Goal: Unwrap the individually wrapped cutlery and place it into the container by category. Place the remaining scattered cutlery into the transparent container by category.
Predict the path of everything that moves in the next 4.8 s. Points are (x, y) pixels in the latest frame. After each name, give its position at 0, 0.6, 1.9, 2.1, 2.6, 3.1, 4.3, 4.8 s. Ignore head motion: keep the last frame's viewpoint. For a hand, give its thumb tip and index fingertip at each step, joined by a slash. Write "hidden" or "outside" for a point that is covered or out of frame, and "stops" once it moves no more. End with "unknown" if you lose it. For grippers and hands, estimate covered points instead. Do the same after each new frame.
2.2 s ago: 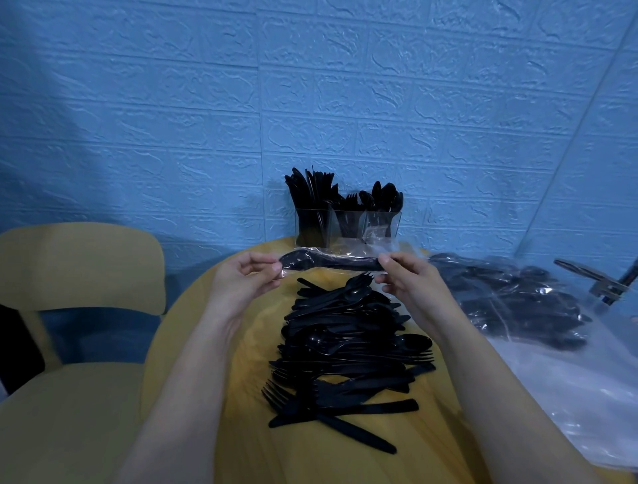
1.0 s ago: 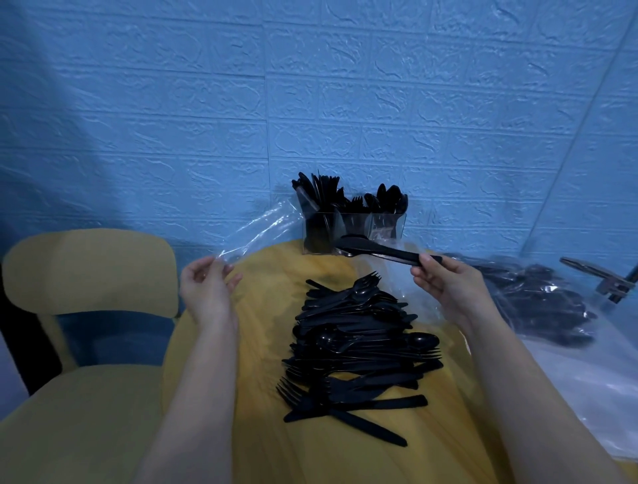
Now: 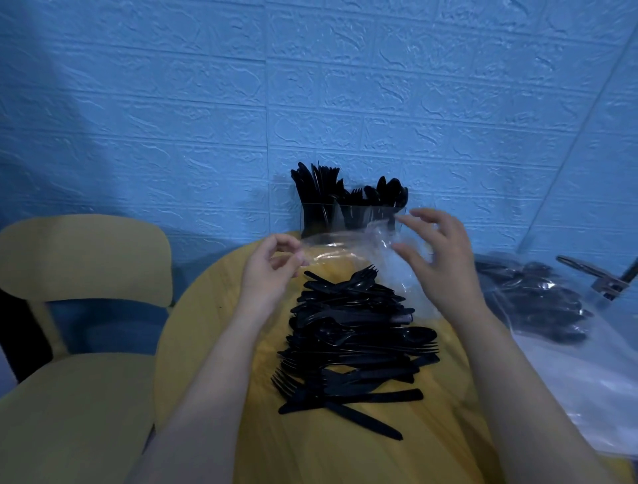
clear plastic wrapper: (344, 245) (397, 254) hidden hidden hidden hidden hidden hidden
pile of black plastic cutlery: (353, 339) (353, 339) (351, 328) (349, 313) (346, 297) (334, 300) stops
left hand: (303, 253)/(299, 248) (310, 258)/(310, 253) (300, 378)/(315, 346) (295, 353)/(312, 327) (292, 331)/(305, 300) (298, 325)/(301, 298) (247, 317)/(247, 297) (253, 319)/(255, 299)
right hand: (393, 243)/(395, 217) (431, 241)/(418, 235) (358, 374)/(343, 340) (354, 353)/(342, 324) (346, 340)/(340, 304) (351, 287)/(350, 285) (326, 338)/(326, 323) (348, 309)/(343, 306)

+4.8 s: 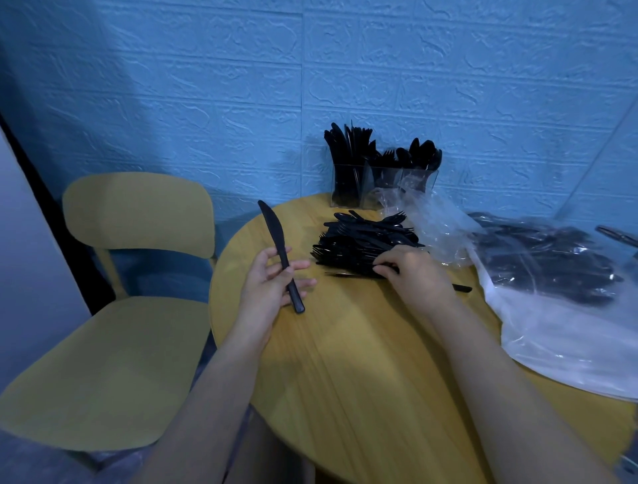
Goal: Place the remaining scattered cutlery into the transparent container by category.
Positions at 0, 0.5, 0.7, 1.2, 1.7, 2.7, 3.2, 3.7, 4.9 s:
bunch of black plastic knives: (283, 256) (283, 255) (280, 254) (289, 258) (305, 262) (303, 263) (302, 262) (281, 252) (318, 258)
black plastic knife: hidden (384, 302) (384, 302) (396, 311) (365, 247) hidden hidden hidden hidden
black plastic fork: hidden (343, 276) (347, 315) (347, 315) (347, 315) (347, 315) (347, 315) (347, 315) hidden
black plastic spoon and fork: hidden hidden hidden (372, 287) (372, 287) (376, 293) (381, 289) (371, 330) (371, 330)
black plastic knife: hidden hidden hidden hidden hidden hidden hidden (357, 284) (328, 249)
left hand: (291, 265)/(293, 248) (290, 263)/(291, 245) (288, 261)/(289, 244) (296, 264)/(298, 249) (309, 268)/(317, 254) (312, 276)/(318, 254) (310, 275)/(316, 254) (290, 263)/(291, 241) (320, 273)/(332, 254)
right hand: (377, 262)/(372, 259) (355, 283)/(348, 281) (351, 287)/(344, 287) (378, 312)/(374, 301) (367, 230)/(372, 234) (367, 306)/(363, 301) (372, 291)/(375, 287) (352, 297)/(359, 298) (326, 246)/(331, 250)

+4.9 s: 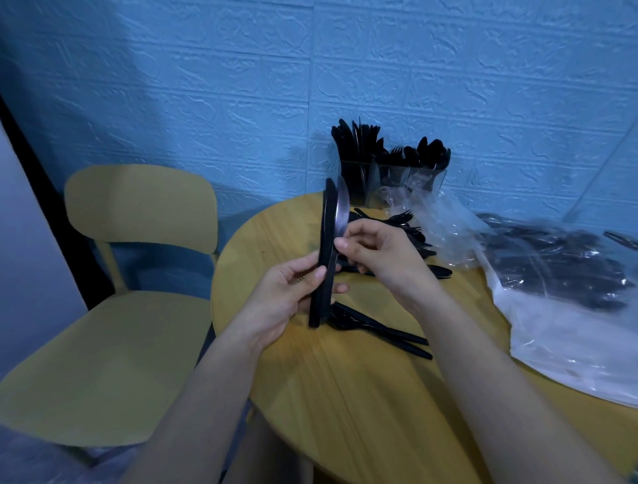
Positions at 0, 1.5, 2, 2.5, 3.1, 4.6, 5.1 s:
bunch of black plastic knives: (325, 253) (298, 247) (295, 247) (292, 246) (311, 248) (299, 246) (310, 250)
black plastic spoon: hidden (359, 268) (360, 284) (361, 299) stops
black plastic knife: hidden hidden hidden (390, 258) (336, 249) hidden hidden
black plastic knife: hidden hidden hidden hidden hidden (378, 279) (343, 234)
left hand: (326, 269)/(339, 250) (303, 257)/(311, 241) (299, 257)/(305, 239) (297, 255)/(303, 238) (313, 262)/(324, 245) (302, 258)/(307, 241) (314, 262)/(322, 245)
right hand: (333, 241)/(339, 246) (369, 273)/(365, 260) (364, 288)/(371, 281) (378, 250)/(376, 250) (336, 241)/(341, 238) (379, 284)/(380, 279) (338, 252)/(336, 250)

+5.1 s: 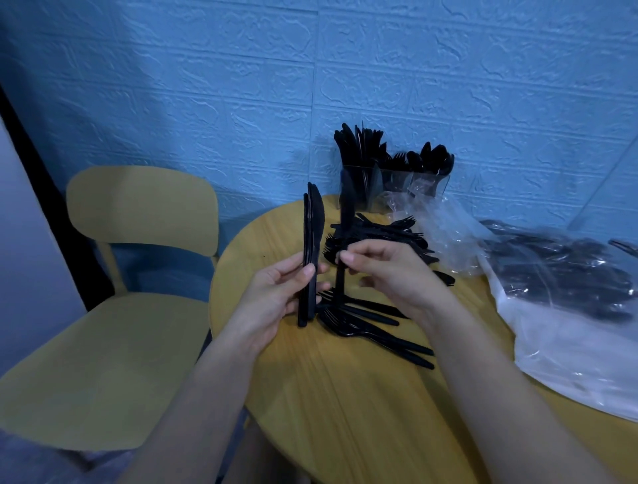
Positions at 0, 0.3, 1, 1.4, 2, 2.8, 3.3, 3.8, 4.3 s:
bunch of black plastic knives: (310, 254) (317, 259) (322, 261) (304, 251) (303, 250) (318, 256) (311, 255) (308, 254) (307, 253)
black plastic knife: (344, 239) (330, 253) (331, 256) hidden hidden hidden hidden hidden hidden
black plastic knife: hidden hidden hidden (383, 276) (380, 294) (328, 255) hidden hidden hidden
black plastic spoon: hidden hidden hidden hidden hidden hidden (370, 267) (364, 289) (357, 293)
left hand: (315, 267)/(322, 250) (322, 274)/(331, 252) (328, 278)/(336, 255) (309, 265)/(313, 247) (308, 264)/(312, 246) (323, 271)/(332, 251) (318, 271)/(324, 252) (314, 268)/(318, 249) (312, 267)/(317, 248)
right hand: (339, 257)/(337, 255) (323, 261)/(328, 260) (324, 261)/(330, 261) (377, 281)/(368, 264) (375, 295)/(375, 291) (329, 258)/(328, 260) (376, 260)/(371, 255) (378, 293)/(382, 295) (387, 278)/(388, 270)

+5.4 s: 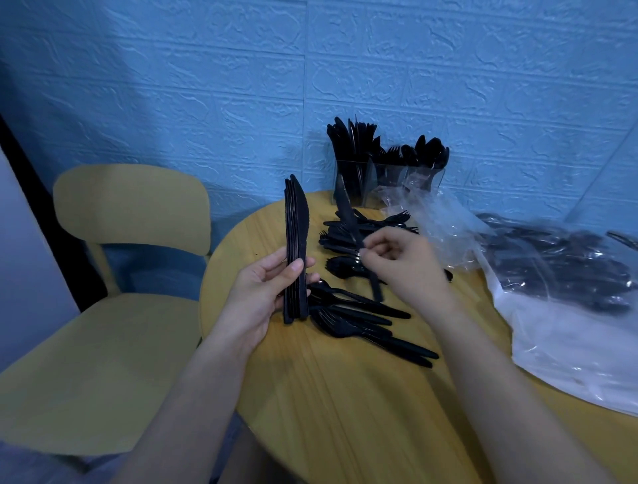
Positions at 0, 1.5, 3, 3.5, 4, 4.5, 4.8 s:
bunch of black plastic knives: (296, 248) (392, 149) (356, 139) hidden hidden hidden hidden
black plastic spoon: (356, 297) (356, 297) (356, 297) (347, 304) (348, 312) stops
black plastic fork: hidden hidden hidden (386, 265) (395, 274) (400, 267) (400, 267)
left hand: (302, 261)/(305, 243) (355, 170)/(362, 163) (322, 235)/(328, 231) (329, 299)/(335, 271) (338, 296)/(345, 288) (324, 251)/(327, 241) (330, 242)/(331, 228)
right hand: (359, 249)/(360, 248) (390, 137)/(394, 139) (366, 252)/(366, 251) (370, 303)/(376, 304) (392, 285)/(384, 277) (389, 262)/(388, 247) (398, 257)/(393, 249)

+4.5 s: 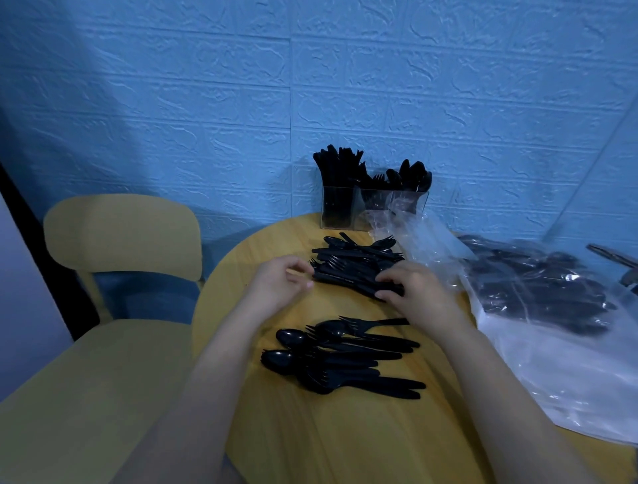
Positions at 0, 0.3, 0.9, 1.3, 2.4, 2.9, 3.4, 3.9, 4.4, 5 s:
black plastic spoon: hidden (389, 287) (386, 259) (400, 334) stops
black plastic fork: hidden hidden (363, 289) (365, 291) (345, 347) stops
black plastic knife: hidden hidden hidden hidden hidden (361, 287) (361, 285) (356, 239) (368, 253) (301, 240)
black plastic knife: hidden hidden hidden hidden hidden hidden (373, 290) (376, 246) (369, 255) (302, 242)
left hand: (312, 281)/(315, 272) (318, 271)/(319, 256) (325, 260)/(333, 254) (314, 265)/(322, 259) (329, 286)/(336, 267) (331, 282)/(332, 277) (326, 282)/(328, 278) (331, 272)/(331, 268) (347, 285)/(362, 269) (306, 261)/(320, 261)
right hand: (375, 290)/(374, 275) (385, 284)/(379, 276) (393, 241)/(391, 239) (364, 292)/(363, 288) (413, 278)/(412, 281) (413, 284)/(410, 285) (412, 277)/(409, 281) (378, 256)/(372, 250) (369, 247)/(378, 248) (376, 293)/(375, 283)

